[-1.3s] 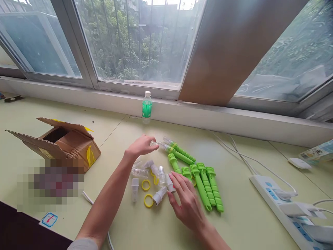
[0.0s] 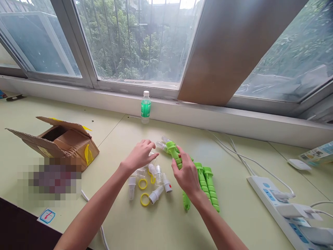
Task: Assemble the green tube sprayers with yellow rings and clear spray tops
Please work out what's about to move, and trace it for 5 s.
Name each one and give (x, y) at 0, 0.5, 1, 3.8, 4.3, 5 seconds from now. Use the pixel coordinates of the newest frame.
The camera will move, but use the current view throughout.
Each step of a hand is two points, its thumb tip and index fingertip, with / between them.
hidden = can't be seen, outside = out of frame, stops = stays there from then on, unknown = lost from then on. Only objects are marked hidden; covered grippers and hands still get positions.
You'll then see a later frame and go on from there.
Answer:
green ribbed tube: (177, 158) (178, 158) (179, 158) (148, 157) (148, 159) (155, 163)
yellow ring: (151, 177) (152, 180) (148, 185) (148, 122) (147, 122) (166, 129)
clear spray top with white collar and red mark: (166, 183) (166, 183) (171, 183) (177, 181) stops
clear spray top: (139, 173) (108, 193) (105, 193) stops
left hand: (158, 154)/(156, 152) (152, 183)/(151, 181) (150, 184)/(150, 187) (150, 118)/(150, 131) (150, 118)/(149, 131) (166, 129)/(163, 139)

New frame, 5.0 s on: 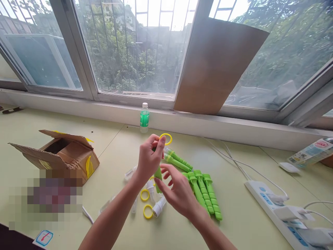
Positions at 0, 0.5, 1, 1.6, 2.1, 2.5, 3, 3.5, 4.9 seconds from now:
green ribbed tube: (158, 172) (168, 165) (179, 162) (184, 161) (183, 160) (184, 161) (185, 162) (188, 161) (190, 160)
yellow ring: (166, 139) (159, 134) (161, 137) (161, 142) (166, 149) (167, 150) (169, 150) (171, 147) (173, 148)
left hand: (166, 139)/(164, 149) (162, 136)/(159, 142) (167, 142)/(160, 143) (167, 147)/(160, 150) (166, 152)/(165, 153) (167, 155)/(171, 150) (172, 155)/(174, 151) (175, 153)/(175, 147) (178, 152)/(172, 150)
right hand: (158, 178)/(159, 171) (170, 172)/(171, 173) (181, 168)/(180, 167) (186, 166)/(185, 163) (187, 166)/(185, 164) (187, 166)/(185, 163) (187, 167)/(184, 161) (188, 165)/(187, 159) (189, 166)/(188, 158)

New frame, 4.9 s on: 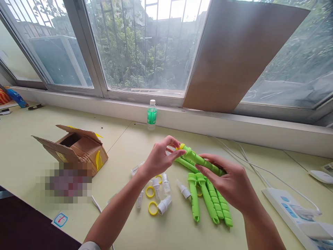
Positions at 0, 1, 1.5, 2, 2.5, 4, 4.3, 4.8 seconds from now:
left hand: (187, 152)/(180, 149) (188, 152)/(178, 150) (188, 151)/(178, 150) (192, 156)/(179, 149) (193, 160)/(178, 149) (195, 160)/(180, 147) (195, 159)/(179, 149) (198, 163)/(180, 147)
right hand: (198, 167)/(198, 159) (197, 166)/(197, 160) (197, 166)/(197, 160) (198, 166)/(197, 160) (197, 165)/(196, 158) (200, 161)/(193, 157) (200, 161)/(193, 157) (203, 160)/(193, 158)

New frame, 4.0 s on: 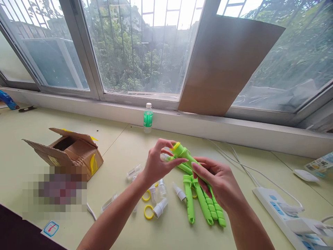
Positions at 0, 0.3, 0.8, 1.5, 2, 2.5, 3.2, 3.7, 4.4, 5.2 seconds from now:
green ribbed tube: (191, 161) (192, 162) (195, 166) (194, 167) (197, 166) (197, 166) (199, 171) (201, 172) (194, 164) (200, 174)
yellow ring: (176, 146) (176, 146) (178, 145) (177, 146) (179, 146) (179, 146) (180, 148) (181, 148) (181, 147) (183, 149)
left hand: (188, 162)/(173, 149) (188, 161)/(173, 152) (191, 164)/(174, 149) (187, 160)/(173, 152) (194, 168)/(176, 151) (192, 165)/(177, 151) (188, 162)/(177, 155) (187, 163)/(177, 155) (186, 160)/(177, 153) (188, 162)/(178, 154)
right hand: (192, 163)/(186, 159) (192, 163)/(187, 159) (195, 162)/(186, 160) (194, 162)/(184, 161) (197, 162)/(188, 165) (197, 162)/(188, 167) (199, 163)/(192, 172) (201, 163)/(190, 171) (191, 167)/(189, 164) (198, 163)/(193, 176)

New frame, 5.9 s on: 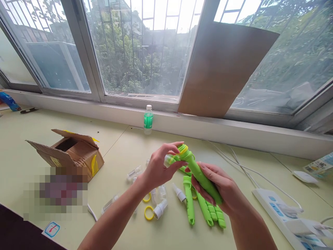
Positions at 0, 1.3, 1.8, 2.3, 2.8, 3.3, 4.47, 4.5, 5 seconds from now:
right hand: (198, 163)/(189, 174) (195, 164)/(188, 171) (194, 165)/(188, 166) (197, 164)/(189, 176) (189, 169)/(189, 169) (192, 166)/(185, 169) (193, 164)/(187, 179) (193, 164)/(188, 180) (188, 168)/(186, 168)

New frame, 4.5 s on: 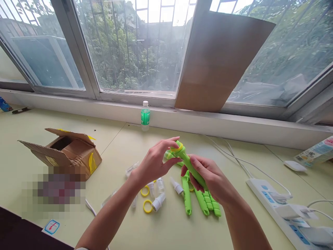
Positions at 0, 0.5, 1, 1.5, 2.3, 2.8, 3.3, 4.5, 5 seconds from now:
yellow ring: (180, 148) (180, 148) (183, 149) (184, 149) (182, 148) (183, 147) (182, 150) (185, 151) (187, 149)
right hand: (189, 157)/(184, 173) (183, 161)/(182, 161) (190, 158)/(187, 168) (185, 163)/(185, 161) (186, 162)/(185, 159) (183, 164)/(184, 159) (187, 158)/(184, 163) (192, 159)/(188, 167) (194, 155)/(186, 157)

